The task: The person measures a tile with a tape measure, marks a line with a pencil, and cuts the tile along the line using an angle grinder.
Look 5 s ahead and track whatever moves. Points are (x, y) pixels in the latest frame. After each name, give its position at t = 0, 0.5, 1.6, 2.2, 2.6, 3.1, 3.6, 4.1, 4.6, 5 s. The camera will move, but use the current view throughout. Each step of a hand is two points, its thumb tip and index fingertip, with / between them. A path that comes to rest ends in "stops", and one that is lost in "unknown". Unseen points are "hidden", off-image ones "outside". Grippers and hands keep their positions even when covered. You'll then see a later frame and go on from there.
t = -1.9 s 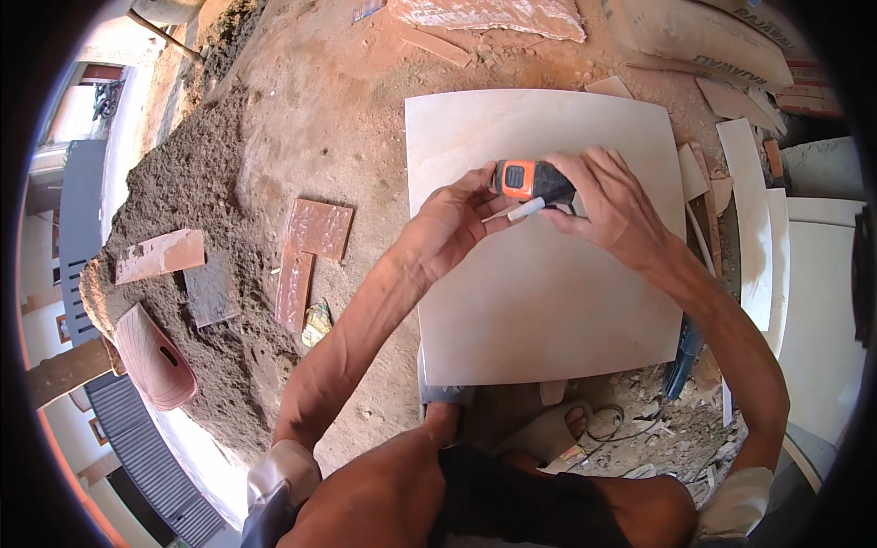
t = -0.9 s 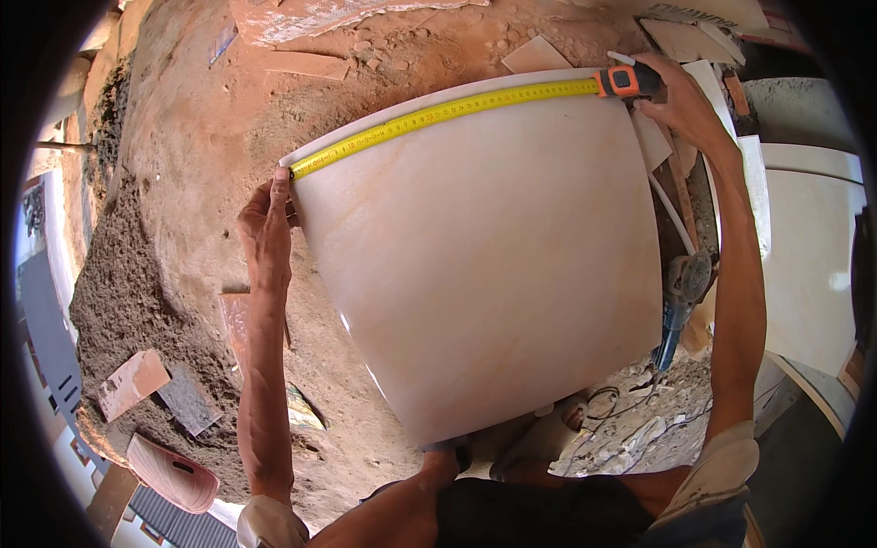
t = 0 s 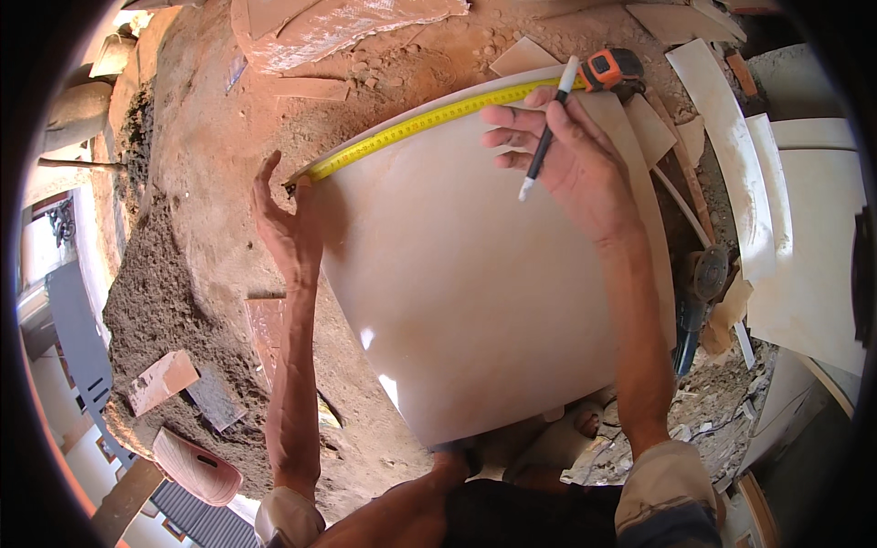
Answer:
orange and black tape measure: (611, 70) (611, 70) (611, 70) (611, 70) (611, 70) (622, 77) (640, 80) (630, 92) (631, 103) (628, 105)
black marker with white cap: (548, 130) (373, 180) (410, 136) (389, 160) (469, 110) (684, 58) (676, 61) (682, 89) (710, 123) (626, 139)
left hand: (304, 175)/(289, 155) (343, 163)/(370, 160) (342, 137)/(355, 135) (335, 136)/(344, 132) (309, 168)/(296, 161) (305, 177)/(305, 179) (480, 116)/(472, 103) (557, 99)/(540, 83) (563, 96)/(543, 86) (554, 92)/(542, 86)
right hand: (572, 100)/(535, 94) (372, 175)/(358, 196) (429, 123)/(413, 125) (388, 160)/(388, 152) (482, 134)/(472, 147) (609, 66)/(665, 74) (596, 68)/(645, 77) (614, 87)/(663, 77) (692, 110)/(681, 107) (603, 122)/(602, 107)

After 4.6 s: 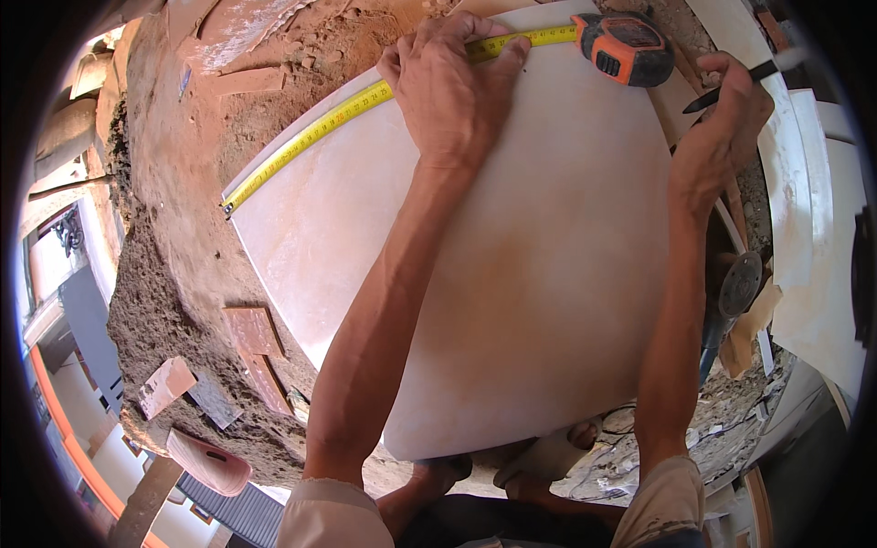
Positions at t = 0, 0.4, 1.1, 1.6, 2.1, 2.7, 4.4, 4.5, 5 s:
orange and black tape measure: (625, 49) (619, 53) (619, 56) (620, 53) (616, 50) (613, 49) (619, 44) (617, 37) (746, 308)
black marker with white cap: (743, 81) (619, 101) (607, 107) (600, 107) (597, 104) (596, 103) (653, 64) (653, 58) (710, 214)
left hand: (526, 46)/(497, 36) (510, 42)/(492, 36) (512, 42)/(492, 39) (512, 46)/(491, 41) (515, 45)/(493, 39) (513, 45)/(491, 37) (512, 39)/(494, 31) (509, 36)/(492, 30) (653, 336)/(652, 331)
right hand: (716, 60)/(697, 55) (582, 77)/(579, 55) (564, 78)/(574, 70) (554, 79)/(566, 68) (556, 80)/(566, 69) (554, 82)/(563, 67) (591, 41)/outside (593, 38)/outside (726, 323)/(756, 271)

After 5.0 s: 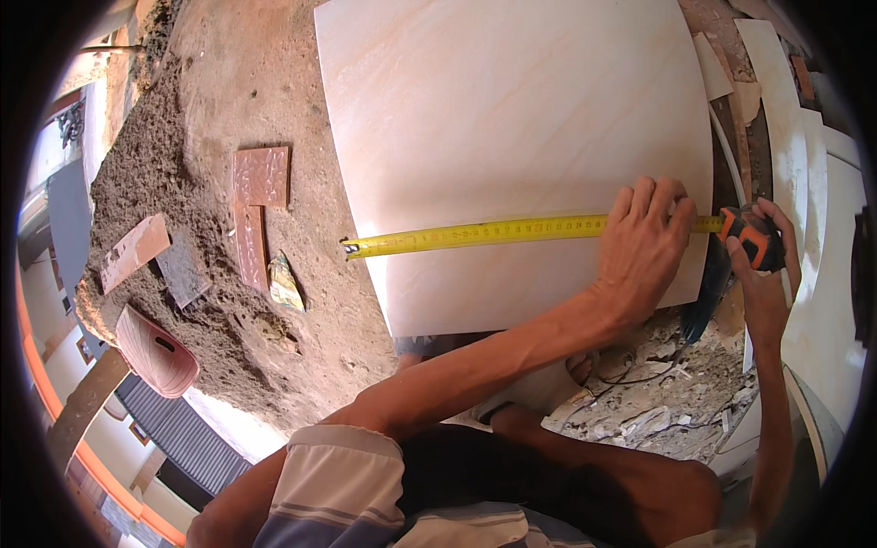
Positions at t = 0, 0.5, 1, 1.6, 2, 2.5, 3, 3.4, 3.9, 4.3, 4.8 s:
orange and black tape measure: (752, 238) (712, 273) (702, 266) (694, 279) (694, 282) (693, 282) (692, 279) (691, 275) (666, 287) (685, 334) (722, 359)
black marker with white cap: (730, 138) (731, 259) (706, 365) (672, 334) (672, 329) (672, 328) (673, 328) (725, 358) (704, 323) (716, 375) (723, 385)
left hand: (684, 224)/(686, 213) (642, 279)/(642, 263) (640, 272)/(642, 260) (633, 276)/(638, 261) (632, 275)/(635, 262) (632, 275)/(634, 262) (632, 277)/(635, 263) (635, 273)/(635, 261) (639, 284)/(643, 275) (704, 378)/(727, 369) (702, 308)/(707, 299)
right hand: (738, 242)/(762, 201) (695, 284)/(721, 251) (708, 339)/(717, 322) (655, 302)/(665, 302) (656, 300)/(663, 301) (656, 299)/(663, 301) (658, 296)/(661, 299) (711, 351)/(727, 331) (673, 313)/(712, 303) (690, 357)/(723, 355) (727, 359)/(738, 369)

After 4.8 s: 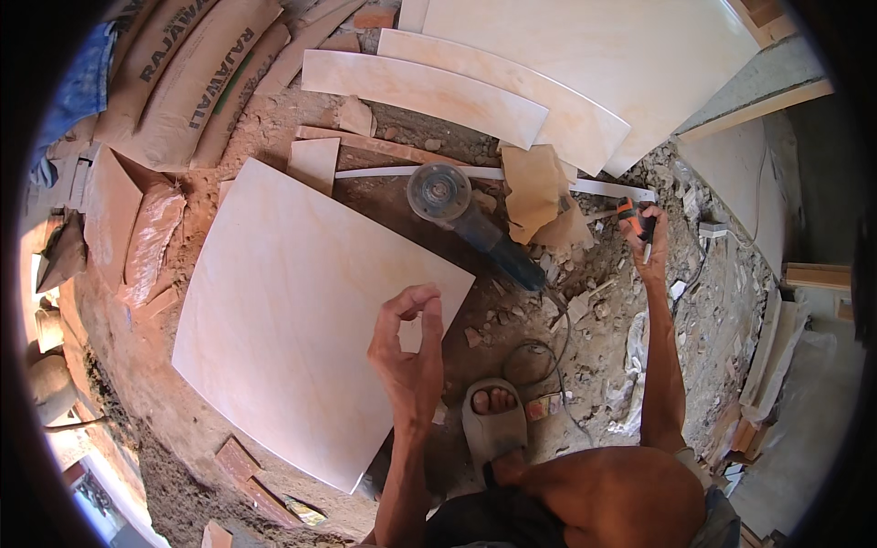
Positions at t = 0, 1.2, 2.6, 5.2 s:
orange and black tape measure: (634, 222) hidden (612, 231) (612, 231)
black marker with white cap: (648, 240) (523, 153) (478, 370) (487, 329)
long narrow cream tile strip: (428, 90) (400, 105) (312, 320) (350, 318)
left hand: (433, 304)/(427, 294) (314, 84)/(352, 76) (275, 307)/(265, 315) unknown
right hand: (622, 226)/(642, 213) (468, 107)/(503, 87) (460, 362)/(448, 345) (473, 348)/(457, 335)

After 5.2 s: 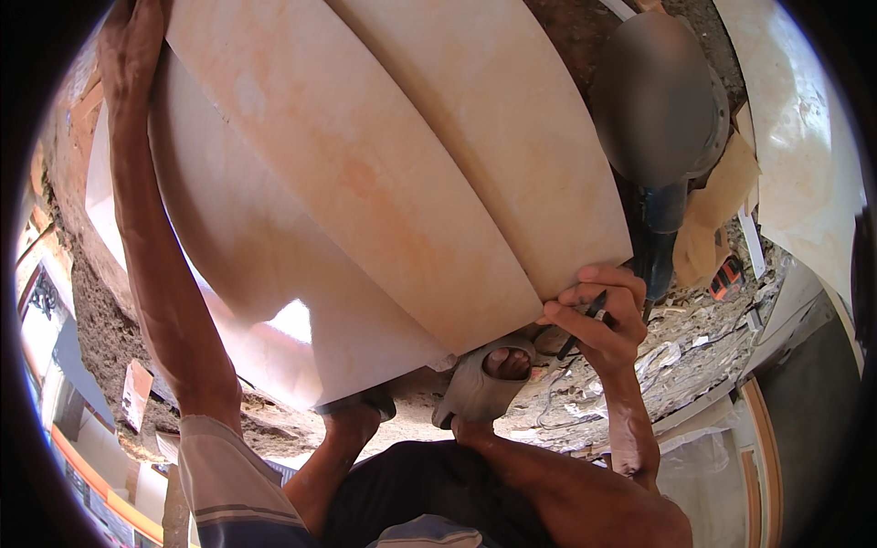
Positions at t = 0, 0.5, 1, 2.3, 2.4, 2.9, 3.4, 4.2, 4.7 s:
black marker with white cap: (584, 322) (580, 325) (583, 334) (581, 339) (580, 340) (578, 334) (581, 328) (577, 326) (652, 244)
long narrow cream tile strip: (377, 171) (329, 135) (312, 85) (305, 87) (306, 92) (344, 163) (360, 175) (352, 167) (353, 118)
right hand: (542, 317)/(546, 312) (547, 320)/(545, 312) (550, 329)/(548, 322) (547, 341)/(547, 330) (546, 341)/(546, 329) (544, 327)/(544, 316) (546, 318)/(548, 310) (549, 313)/(545, 309) (625, 200)/(622, 167)

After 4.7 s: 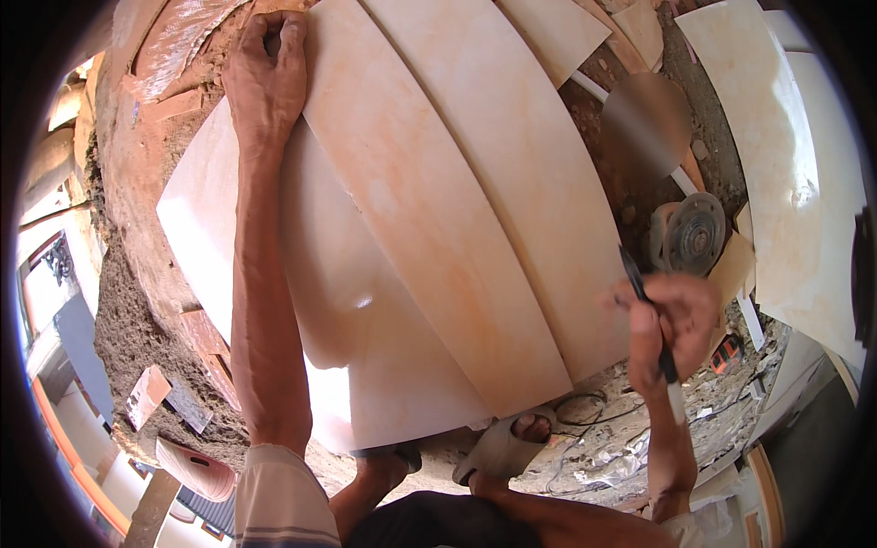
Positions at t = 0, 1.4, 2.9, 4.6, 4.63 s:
black marker with white cap: (654, 336) hidden (616, 412) (759, 363) (758, 362)
long narrow cream tile strip: (436, 212) (442, 221) (433, 242) (776, 204) (776, 205)
left hand: (295, 19)/(288, 20) (321, 4)/(311, 12) (311, 1)/(289, 5) outside outside
right hand: (639, 309)/(640, 285) outside (599, 403)/(603, 392) (766, 340)/(775, 340) (766, 336)/(774, 336)

